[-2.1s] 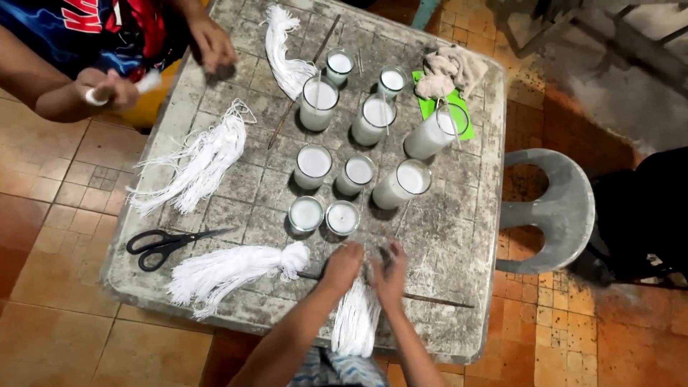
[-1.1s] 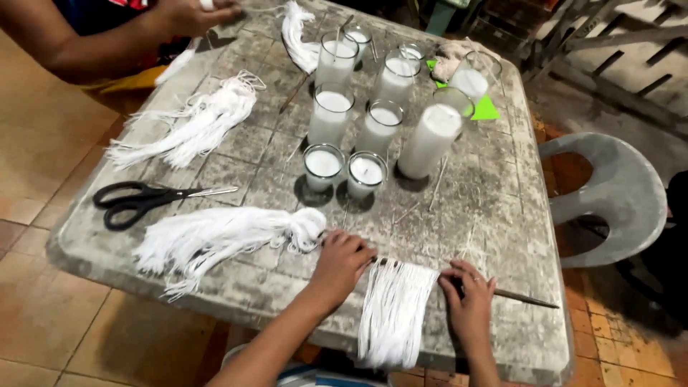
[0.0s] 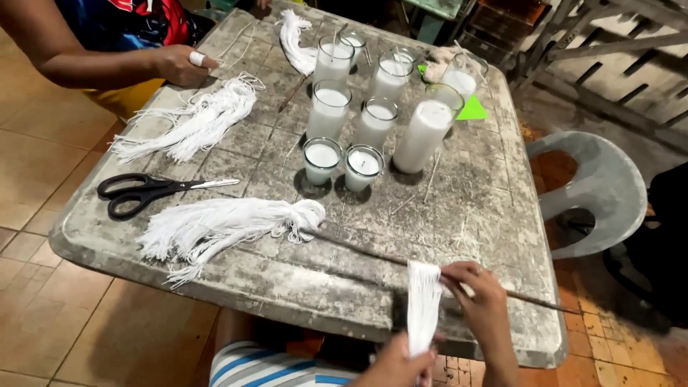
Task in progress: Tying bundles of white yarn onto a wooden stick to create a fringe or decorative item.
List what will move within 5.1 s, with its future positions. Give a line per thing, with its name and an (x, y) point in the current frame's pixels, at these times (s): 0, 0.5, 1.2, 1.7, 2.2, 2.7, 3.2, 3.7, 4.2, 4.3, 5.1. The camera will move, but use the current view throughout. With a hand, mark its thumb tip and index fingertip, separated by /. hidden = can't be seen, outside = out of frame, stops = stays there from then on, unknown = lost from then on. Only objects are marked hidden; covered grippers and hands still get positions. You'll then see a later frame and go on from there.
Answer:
long dark wooden stick: (432, 269) (447, 270) stops
looped white yarn fringe: (424, 306) (430, 314) (437, 308) stops
left hand: (434, 355)/(442, 341) (291, 238)/(296, 232) (286, 236)/(293, 232) (277, 254)/(293, 233) (275, 253)/(291, 233) (280, 256)/(291, 234) (278, 254)/(291, 234) (282, 255)/(296, 238) (227, 254)/(234, 259) (200, 223)/(210, 227) unknown
right hand: (443, 284)/(442, 273) (427, 249)/(427, 241) (303, 240)/(304, 237) (311, 272)/(319, 269) (305, 272)/(306, 265) (319, 283)/(320, 284) (327, 279)/(331, 270) (427, 147)/(441, 128) (492, 75)/(483, 68) (496, 78)/(468, 83) (436, 109)/(436, 100)

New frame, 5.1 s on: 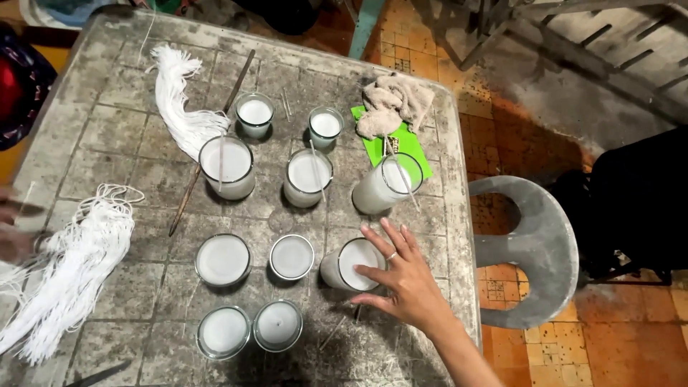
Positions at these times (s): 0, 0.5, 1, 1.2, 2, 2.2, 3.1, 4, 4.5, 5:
right hand: (350, 302)/(353, 274) (348, 305)/(354, 279) outside outside outside outside outside outside outside outside

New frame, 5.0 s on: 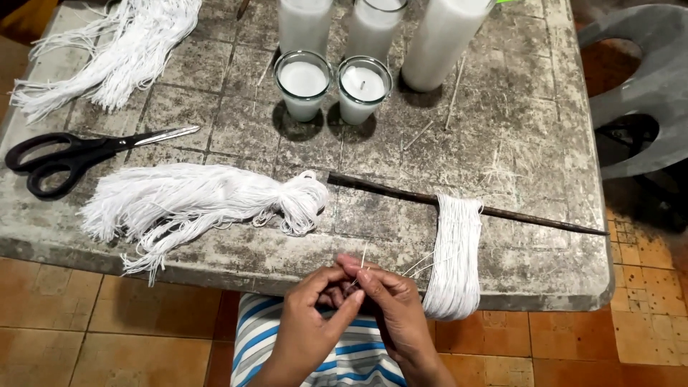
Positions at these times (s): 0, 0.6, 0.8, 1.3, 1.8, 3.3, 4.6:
single white yarn strand: (360, 269) (357, 279) (356, 277) (354, 280) (374, 271) (328, 294) (368, 277)
left hand: (360, 295)/(358, 279) (350, 300)/(354, 301) (350, 302)/(352, 302) (348, 302)/(350, 302) (310, 295)/(319, 292) (331, 312)/(331, 307) (357, 281)/(355, 281)
right hand: (358, 277)/(345, 260) (366, 268)/(348, 261) (365, 267)/(348, 262) (366, 267)/(347, 262) (470, 230)/(460, 227) (321, 295)/(308, 287) (370, 283)/(378, 261)

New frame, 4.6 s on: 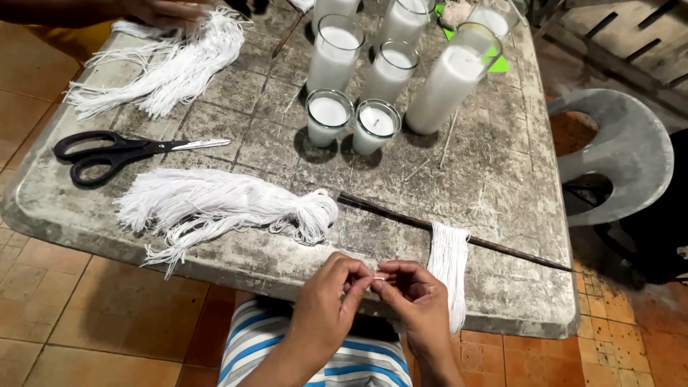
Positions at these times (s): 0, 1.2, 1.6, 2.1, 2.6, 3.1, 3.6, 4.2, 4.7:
single white yarn strand: (376, 278) (371, 266) (360, 248) (349, 237) (350, 236) (352, 238) (346, 240) (339, 245) (344, 252)
left hand: (369, 278)/(367, 279) (369, 264)/(366, 258) (352, 238)/(350, 241) (343, 222)/(338, 219) (344, 224)/(339, 219) (333, 218)/(328, 214) (341, 226)/(337, 220) (331, 227)/(326, 223) (334, 213)/(341, 205)
right hand: (376, 286)/(383, 268) (377, 248)/(368, 256) (361, 230)/(357, 242) (355, 244)/(358, 249) (356, 239)/(350, 234) (373, 236)/(359, 238) (352, 248)/(351, 248) (361, 247)/(352, 255) (356, 236)/(355, 243)

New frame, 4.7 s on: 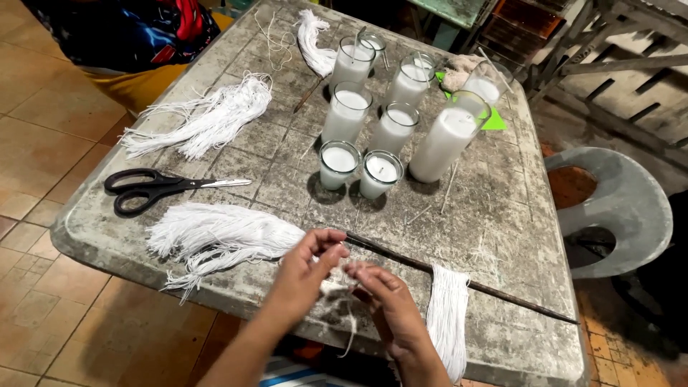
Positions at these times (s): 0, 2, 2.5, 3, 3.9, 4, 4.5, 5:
single white yarn strand: hidden hidden (376, 275) (346, 290) (352, 299) (352, 305) (339, 305) (349, 300)
left hand: (338, 252)/(345, 244) (307, 257)/(314, 243) (318, 282)/(332, 273) (330, 287)/(335, 290) (325, 298)/(327, 307) (336, 314)/(343, 316) (342, 305)/(349, 304) (342, 313)/(342, 319)

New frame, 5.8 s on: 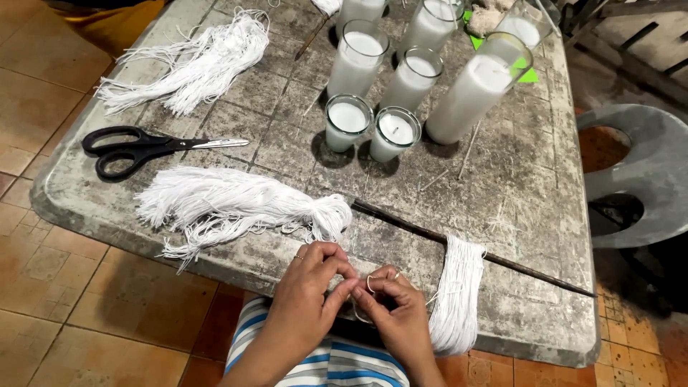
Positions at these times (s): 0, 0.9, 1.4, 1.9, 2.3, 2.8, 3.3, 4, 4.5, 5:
single white yarn strand: (361, 290) (383, 256) (372, 269) (363, 259) (369, 288) (398, 275) (384, 274) (373, 280) (367, 275) (364, 267)
left hand: (355, 281)/(350, 279) (299, 264)/(306, 263) (340, 273)/(348, 264) (351, 281)/(358, 279) (357, 286)/(371, 278) (383, 300)/(377, 298) (373, 278)/(372, 275) (365, 275)/(363, 277) (353, 262)/(351, 268) (346, 257)/(341, 265)
right hand: (354, 292)/(352, 289) (470, 252)/(470, 251) (398, 267)/(397, 247) (360, 259)/(355, 249) (385, 289)/(383, 280) (392, 268)/(391, 262) (385, 282)/(384, 283) (380, 271)/(388, 291) (374, 280)/(378, 288) (372, 281)/(378, 288)

